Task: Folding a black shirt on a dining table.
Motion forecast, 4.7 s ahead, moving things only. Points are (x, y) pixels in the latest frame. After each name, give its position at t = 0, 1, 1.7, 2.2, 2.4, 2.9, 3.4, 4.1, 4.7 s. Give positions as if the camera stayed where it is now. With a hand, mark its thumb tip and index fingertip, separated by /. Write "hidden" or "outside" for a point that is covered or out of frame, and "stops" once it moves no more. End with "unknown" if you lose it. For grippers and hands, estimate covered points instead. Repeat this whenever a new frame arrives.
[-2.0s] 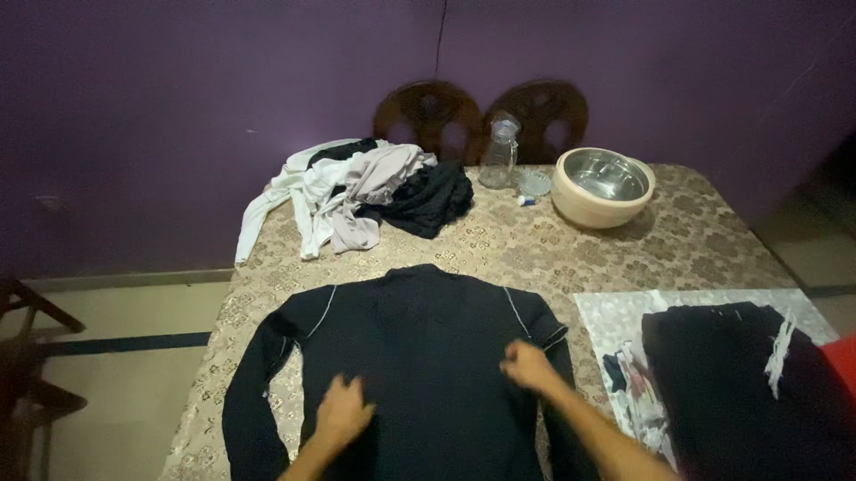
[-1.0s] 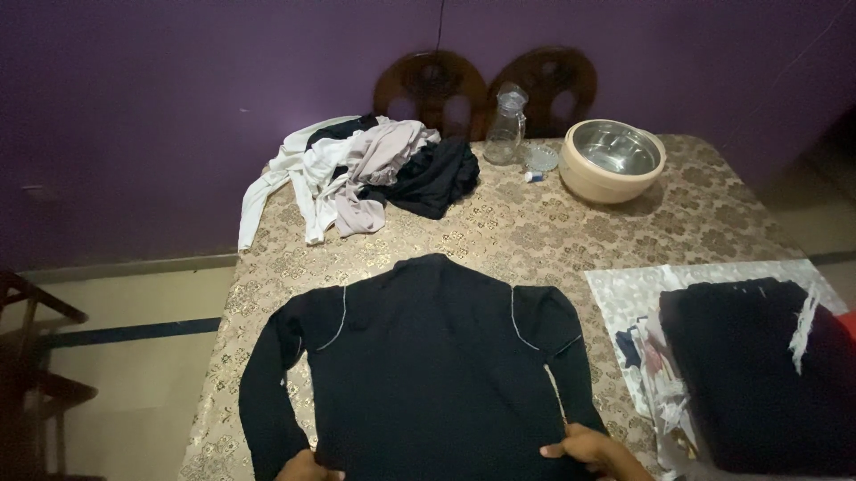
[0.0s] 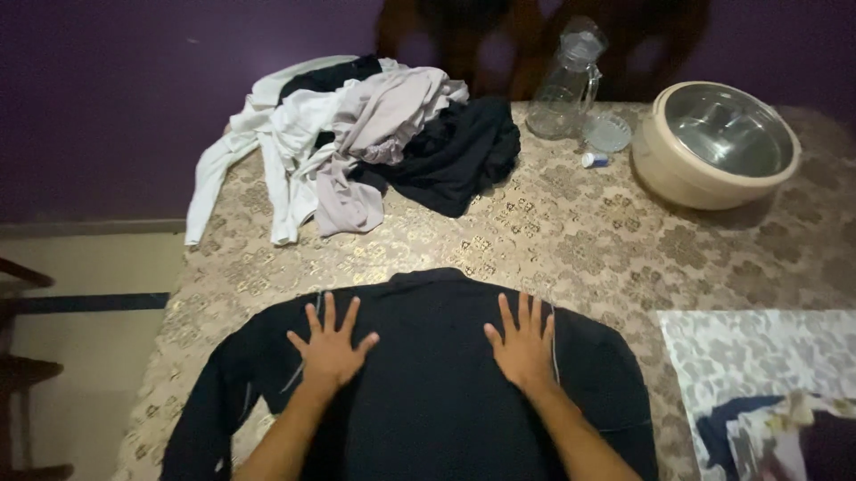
black long-sleeved shirt with white seams: (428, 408) (427, 328) (426, 338) (419, 346) (427, 349) (415, 357) (421, 360) (407, 357) (429, 360)
left hand: (376, 337)/(355, 299) (353, 210)/(330, 195) (431, 328)/(410, 286) (466, 316)/(470, 329) (462, 326)/(459, 339) (488, 362)/(483, 356) (486, 475)/(502, 474) (462, 354)/(457, 358) (473, 356)/(469, 359)
right hand: (488, 324)/(505, 293) (477, 218)/(492, 195) (581, 337)/(611, 345) (518, 380)/(520, 350) (510, 425)/(504, 408) (502, 377)/(512, 364) (535, 433)/(529, 436) (512, 470)/(522, 464) (540, 378)/(533, 382)

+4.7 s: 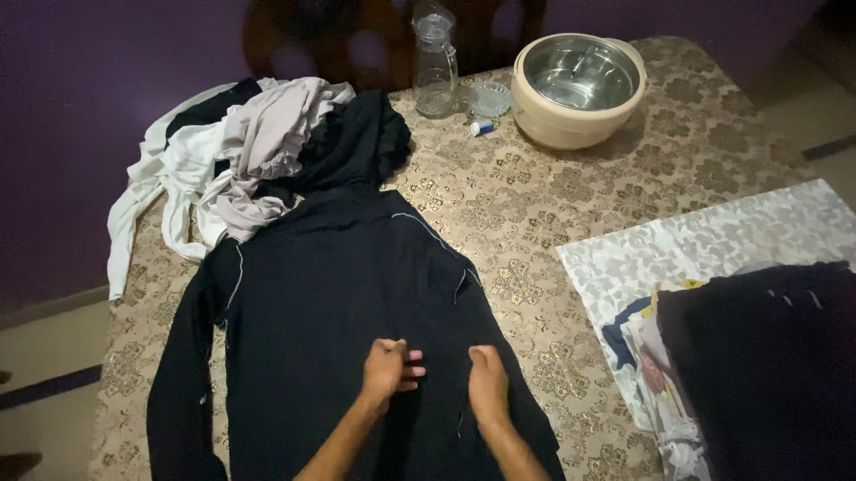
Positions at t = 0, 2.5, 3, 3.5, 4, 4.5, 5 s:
black long-sleeved shirt with white seams: (361, 358) (364, 355) (360, 359) (383, 356) (346, 374) (400, 364) (401, 370)
left hand: (404, 343)/(402, 348) (190, 410)/(153, 419) (210, 477)/(190, 480) (213, 458)/(218, 457) (193, 370)/(249, 357) (285, 385)/(290, 393) (310, 460)/(299, 470)

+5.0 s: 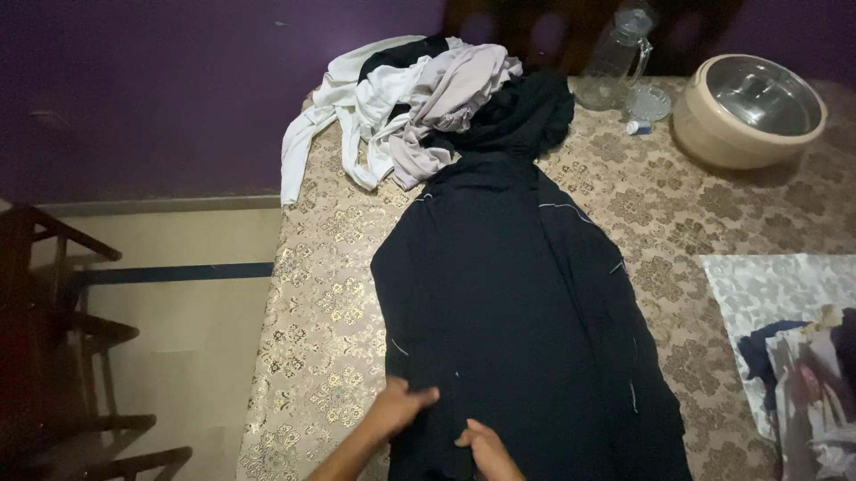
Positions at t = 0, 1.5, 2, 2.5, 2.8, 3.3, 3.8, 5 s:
black long-sleeved shirt with white seams: (515, 334) (525, 311) (549, 329) (543, 336) (540, 337) (539, 338) (541, 343) (555, 340)
left hand: (435, 389)/(417, 396) outside unknown
right hand: (461, 438)/(471, 426) (424, 229)/(414, 224) (536, 230)/(510, 217) (521, 275)/(506, 252) (519, 280)/(499, 258) (516, 299)/(496, 279) (519, 301)/(498, 281) (668, 468)/(690, 449)

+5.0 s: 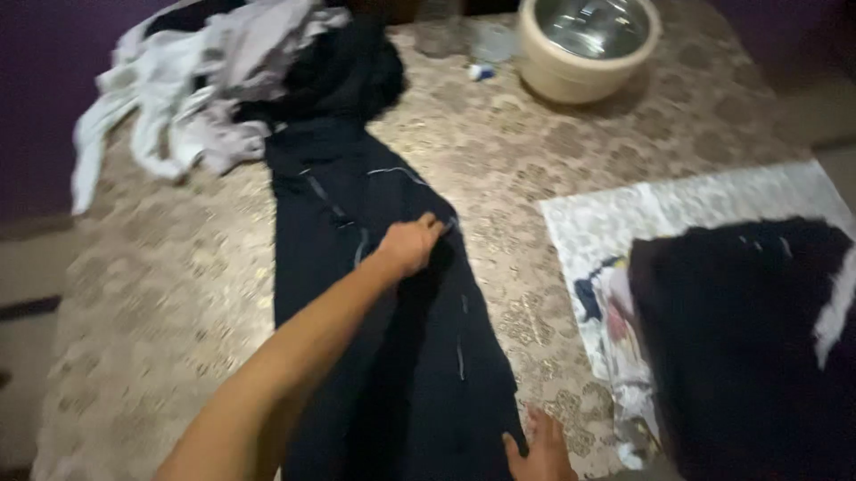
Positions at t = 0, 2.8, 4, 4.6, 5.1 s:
black long-sleeved shirt with white seams: (388, 327) (383, 336) (359, 250) (349, 209) (347, 235)
left hand: (428, 243)/(437, 231) (357, 304)/(325, 271) (319, 158)/(316, 120) (291, 86)/(278, 44) (318, 401)/(303, 388)
right hand: (509, 434)/(532, 409) (469, 473)/(474, 467) (358, 139)/(361, 120) (352, 60)/(373, 23) (424, 357)/(437, 337)

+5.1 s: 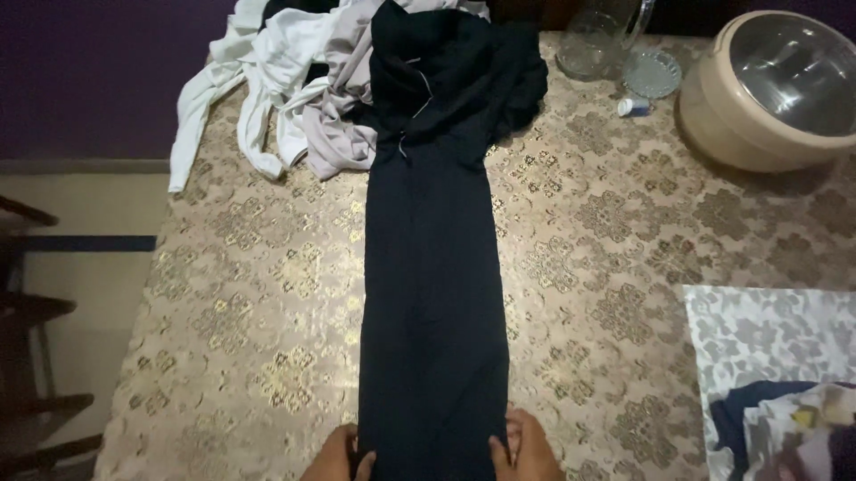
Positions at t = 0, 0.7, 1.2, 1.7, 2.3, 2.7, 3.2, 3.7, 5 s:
black long-sleeved shirt with white seams: (432, 267) (441, 320) (438, 326) (442, 337) (440, 306) (440, 316) (440, 325) (446, 363) (441, 303)
left hand: (370, 453)/(355, 430) outside outside outside (364, 452)/(351, 442) outside outside outside (431, 379)/(422, 340)
right hand: (497, 434)/(514, 412) outside outside outside outside/(509, 473) outside outside outside (510, 356)/(520, 335)

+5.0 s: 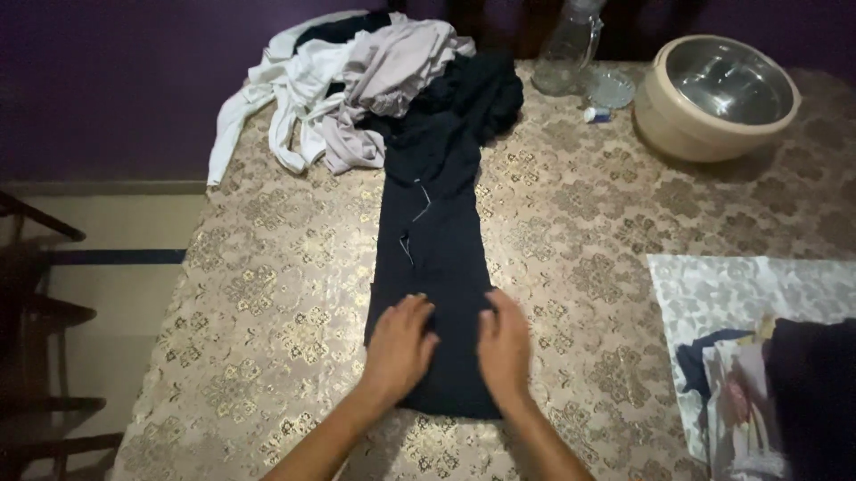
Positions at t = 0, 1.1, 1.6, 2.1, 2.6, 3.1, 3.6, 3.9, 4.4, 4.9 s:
black long-sleeved shirt with white seams: (432, 267) (436, 275) (439, 266) (434, 277) (437, 287) (436, 405) (431, 395) stops
left hand: (424, 329)/(417, 300) (441, 355)/(425, 310) (432, 322)/(416, 282) (395, 392)/(398, 354) (397, 430)/(399, 393) outside (382, 363)/(367, 356) (407, 392)/(395, 367) (430, 413)/(420, 369) (415, 391)/(406, 354)
right hand: (493, 310)/(501, 294) (427, 341)/(438, 306) (435, 322)/(451, 289) (511, 406)/(519, 359) (507, 440)/(498, 413) outside (502, 361)/(498, 365) (483, 378)/(495, 356) (454, 399)/(477, 363) (468, 389)/(487, 361)

